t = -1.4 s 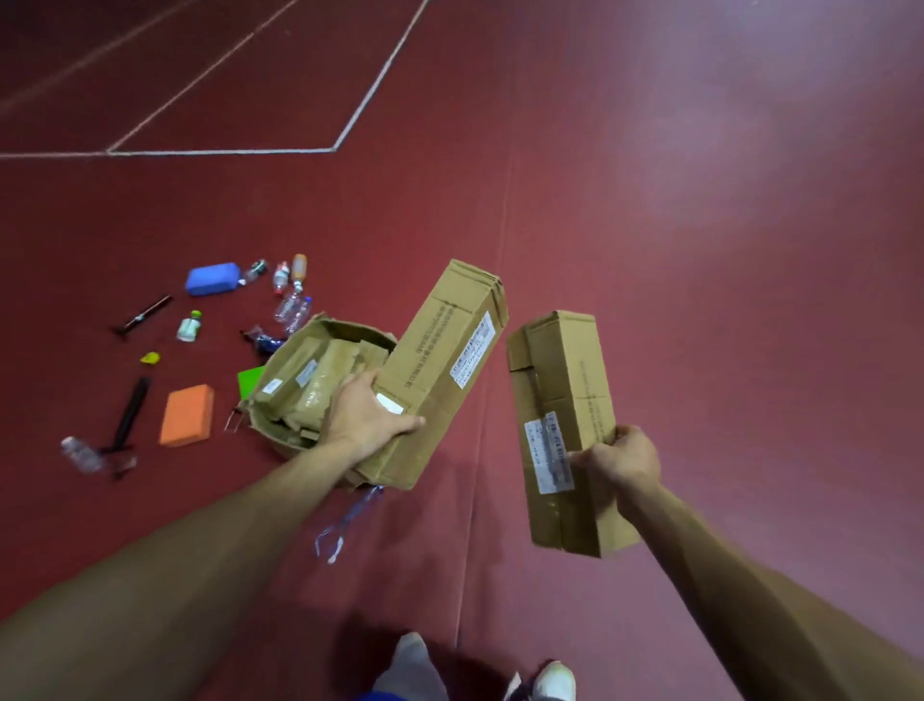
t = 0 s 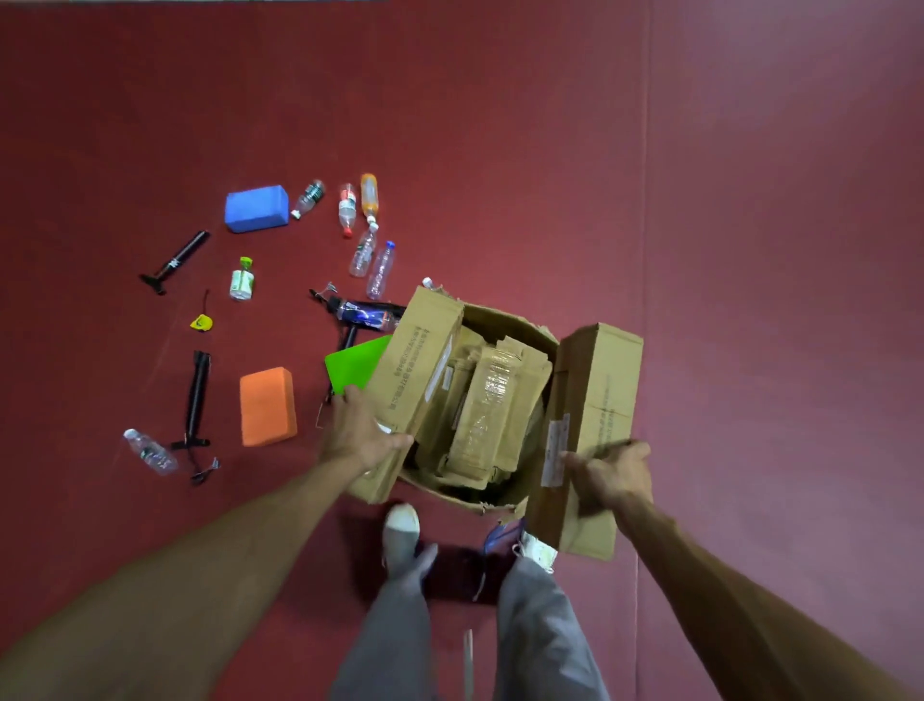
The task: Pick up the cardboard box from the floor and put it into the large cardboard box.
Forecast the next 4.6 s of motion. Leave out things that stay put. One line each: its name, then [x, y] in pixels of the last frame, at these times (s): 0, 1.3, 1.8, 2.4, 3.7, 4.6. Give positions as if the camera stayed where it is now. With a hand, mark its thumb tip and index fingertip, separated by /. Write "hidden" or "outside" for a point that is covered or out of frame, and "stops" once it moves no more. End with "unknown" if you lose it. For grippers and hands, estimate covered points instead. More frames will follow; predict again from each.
long cardboard box with white labels: [407, 387] [436, 371] [443, 367] [443, 367] [438, 371] [305, 468]
long cardboard box with printed text: [586, 437] [531, 417] [532, 421] [532, 421] [534, 422] [491, 507]
large worn cardboard box: [476, 409] [476, 409] [476, 409] [476, 409] [474, 403] [418, 508]
left hand: [417, 437]/[364, 400] [474, 413]/[466, 383] [428, 378]/[424, 363] [430, 332]/[432, 327] [436, 486]/[426, 506] outside
right hand: [570, 455]/[617, 454] [515, 426]/[539, 414] [522, 402]/[532, 398] [545, 270]/[537, 276] [498, 331]/[502, 310] [403, 335]/[418, 330]

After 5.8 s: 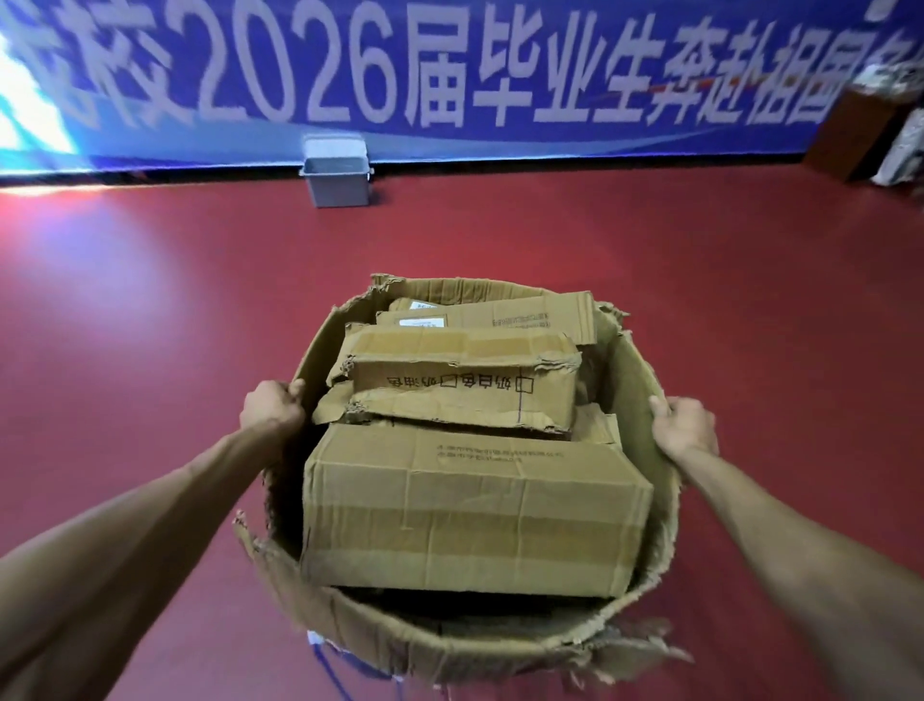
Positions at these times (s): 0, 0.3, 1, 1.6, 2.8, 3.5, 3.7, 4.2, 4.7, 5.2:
long cardboard box with white labels: [491, 318] [417, 247] [403, 149] [400, 109] [417, 69] [411, 76] [410, 87] [411, 132] [412, 156] [411, 147]
long cardboard box with printed text: [474, 509] [417, 395] [415, 214] [402, 145] [419, 84] [416, 83] [414, 93] [418, 137] [419, 162] [414, 157]
large worn cardboard box: [469, 474] [414, 385] [411, 231] [402, 164] [416, 101] [414, 96] [412, 103] [413, 143] [413, 164] [414, 163]
left hand: [297, 380]/[297, 404] [251, 310]/[253, 336] [311, 184]/[311, 199] [333, 126]/[333, 136] [376, 73]/[375, 79] [378, 79]/[378, 85] [379, 89]/[380, 94] [384, 136]/[383, 140] [383, 161]/[383, 164] [389, 112]/[388, 119]
right hand: [656, 400]/[655, 407] [554, 298]/[553, 313] [485, 169]/[489, 180] [457, 124]/[460, 133] [450, 80]/[452, 85] [441, 78]/[443, 83] [440, 88]/[442, 93] [438, 129]/[438, 133] [436, 154]/[437, 156] [422, 125]/[422, 128]

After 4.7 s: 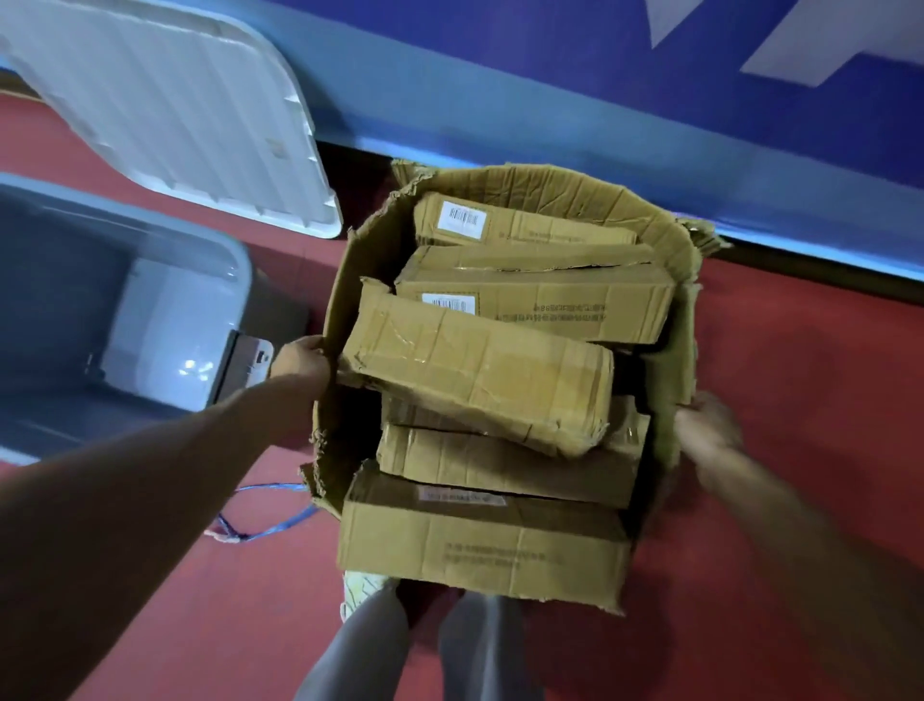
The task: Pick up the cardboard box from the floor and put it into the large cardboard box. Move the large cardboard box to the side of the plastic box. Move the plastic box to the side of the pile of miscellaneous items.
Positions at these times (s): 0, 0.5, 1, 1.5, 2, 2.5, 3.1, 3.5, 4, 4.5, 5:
long cardboard box with printed text: [484, 539] [454, 526] [454, 526] [454, 526] [454, 526] [454, 526] hidden hidden hidden hidden hidden
gray plastic box: [123, 325] [123, 325] [123, 325] [123, 325] [123, 325] [123, 325] [124, 320] outside outside hidden hidden
left hand: [318, 368]/[330, 352] [140, 399]/[208, 360] unknown
right hand: [673, 411]/[672, 400] [638, 431]/[642, 393] outside unknown

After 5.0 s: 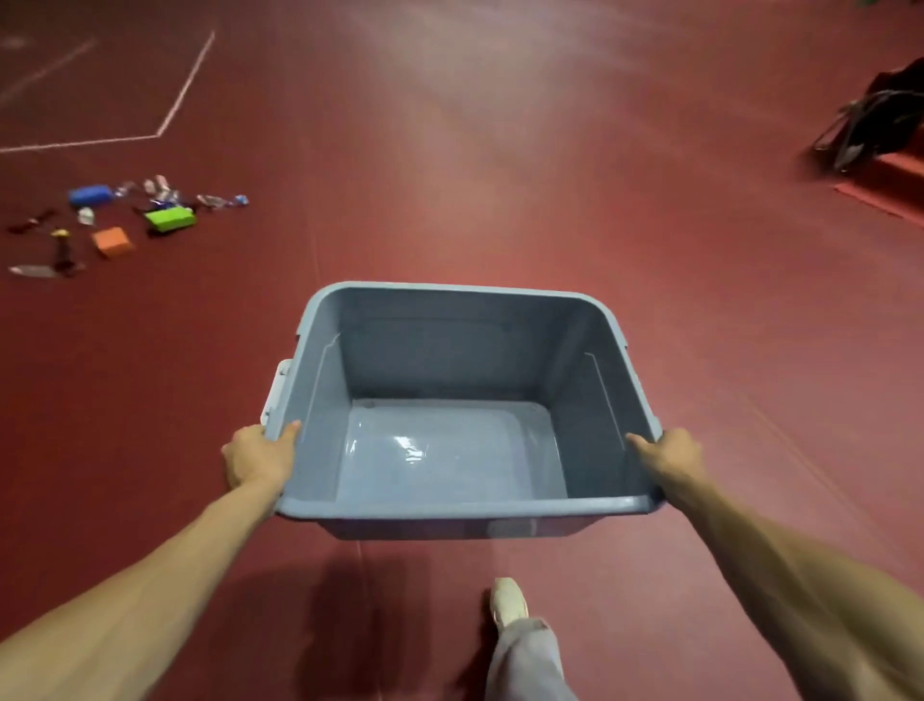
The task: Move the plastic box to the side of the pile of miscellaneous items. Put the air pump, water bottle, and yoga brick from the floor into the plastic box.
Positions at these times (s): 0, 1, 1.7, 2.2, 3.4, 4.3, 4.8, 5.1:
gray plastic box: [465, 409] [270, 225] [184, 171] [131, 155] [122, 176] [175, 232] stops
left hand: [295, 423]/[274, 441] [161, 242]/[150, 265] [86, 171]/[76, 186] [35, 148]/[30, 164] [57, 166]/[51, 181] [124, 227]/[125, 233] [95, 181]/[97, 185] [8, 161]/[12, 160]
right hand: [629, 441]/[648, 458] [352, 177]/[364, 180] [244, 128]/[254, 132] [188, 118]/[198, 122] [159, 140]/[167, 142] [196, 204]/[207, 207] [128, 177]/[126, 180] [52, 151]/[57, 156]

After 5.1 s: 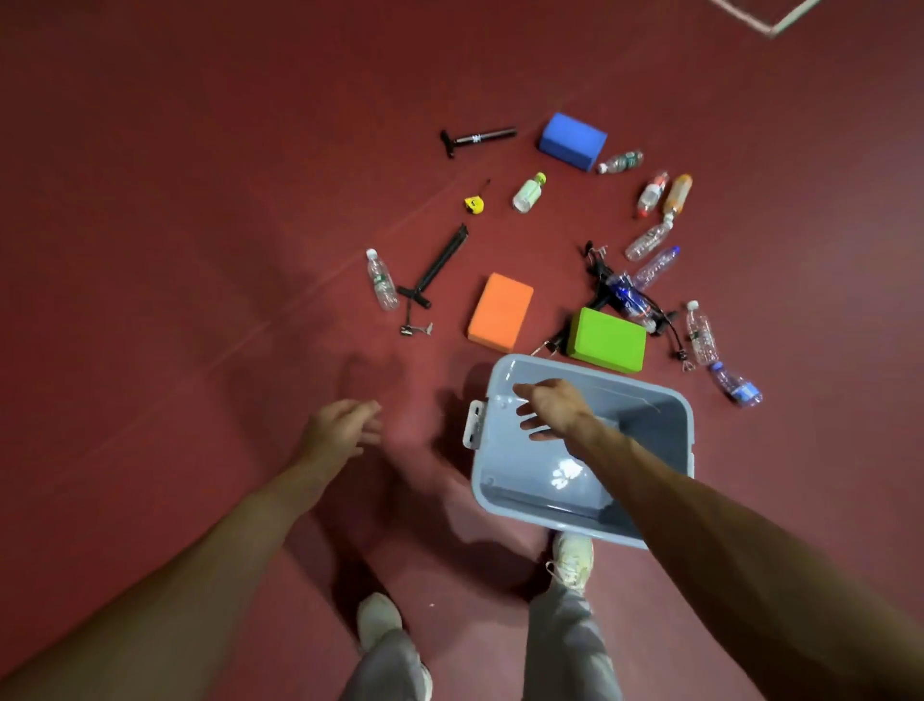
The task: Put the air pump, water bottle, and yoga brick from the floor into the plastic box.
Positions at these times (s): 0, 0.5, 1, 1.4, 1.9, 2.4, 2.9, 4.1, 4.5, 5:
clear water bottle with white cap: [381, 280] [381, 280] [381, 280] [381, 280] [381, 279] [410, 237] [476, 212] [583, 411] [556, 410] [534, 398]
black air pump with hose: [440, 262] [440, 262] [440, 262] [440, 262] [440, 262] [441, 265] [516, 227] [610, 453] [562, 458] [546, 446]
left hand: [377, 406]/[385, 413] [264, 251]/[270, 256] [383, 128]/[386, 127] [373, 185]/[375, 183] [386, 271]/[369, 275] [422, 239]/[415, 234] [482, 209]/[482, 205] [593, 425]/[604, 410] [565, 421]/[577, 399] [604, 382]/[619, 382]
right hand: [515, 386]/[514, 402] [466, 301]/[465, 316] [486, 205]/[484, 211] [445, 225]/[446, 229] [415, 283]/[426, 286] [428, 275]/[435, 279] [496, 238]/[498, 242] [580, 436]/[581, 438] [542, 441]/[538, 445] [580, 418]/[581, 421]

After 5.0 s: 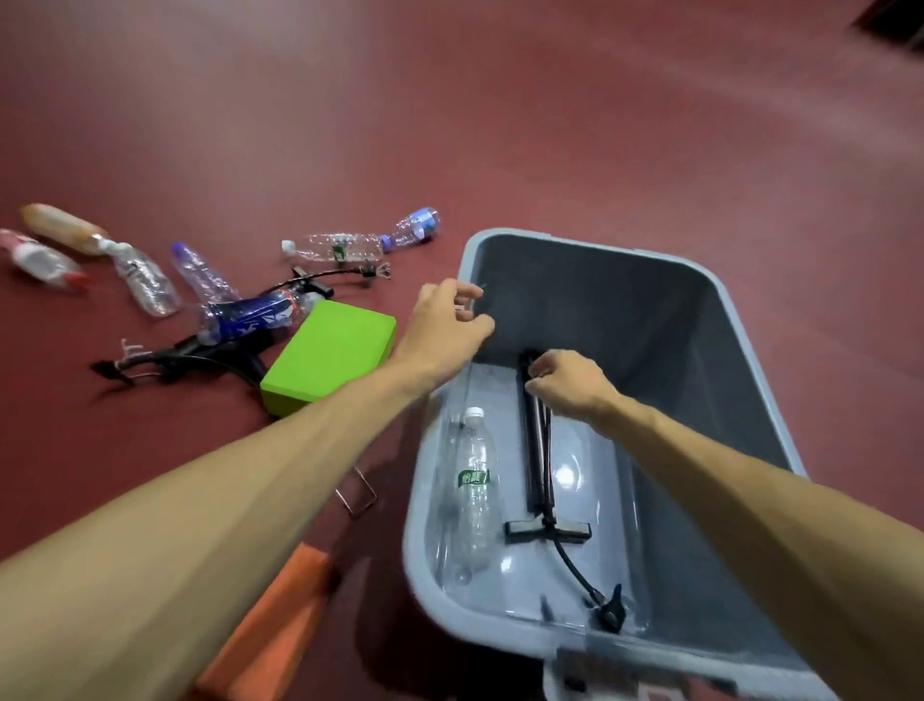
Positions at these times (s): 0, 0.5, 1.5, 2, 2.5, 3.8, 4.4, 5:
orange yoga brick: [271, 629] [271, 629] [250, 594] [254, 610] [258, 629] [549, 398] [529, 429] [529, 429]
green yoga brick: [329, 356] [329, 356] [334, 358] [290, 386] [282, 441] [666, 373] [594, 454] [594, 454]
left hand: [482, 317]/[478, 291] [198, 482]/[184, 467] [179, 572]/[144, 563] unknown
right hand: [539, 388]/[534, 389] [301, 377]/[320, 367] [314, 388]/[329, 399] [268, 408]/[322, 397] [251, 461]/[307, 428] [707, 378]/[759, 382] [664, 439]/[657, 438] [387, 337]/[390, 321]

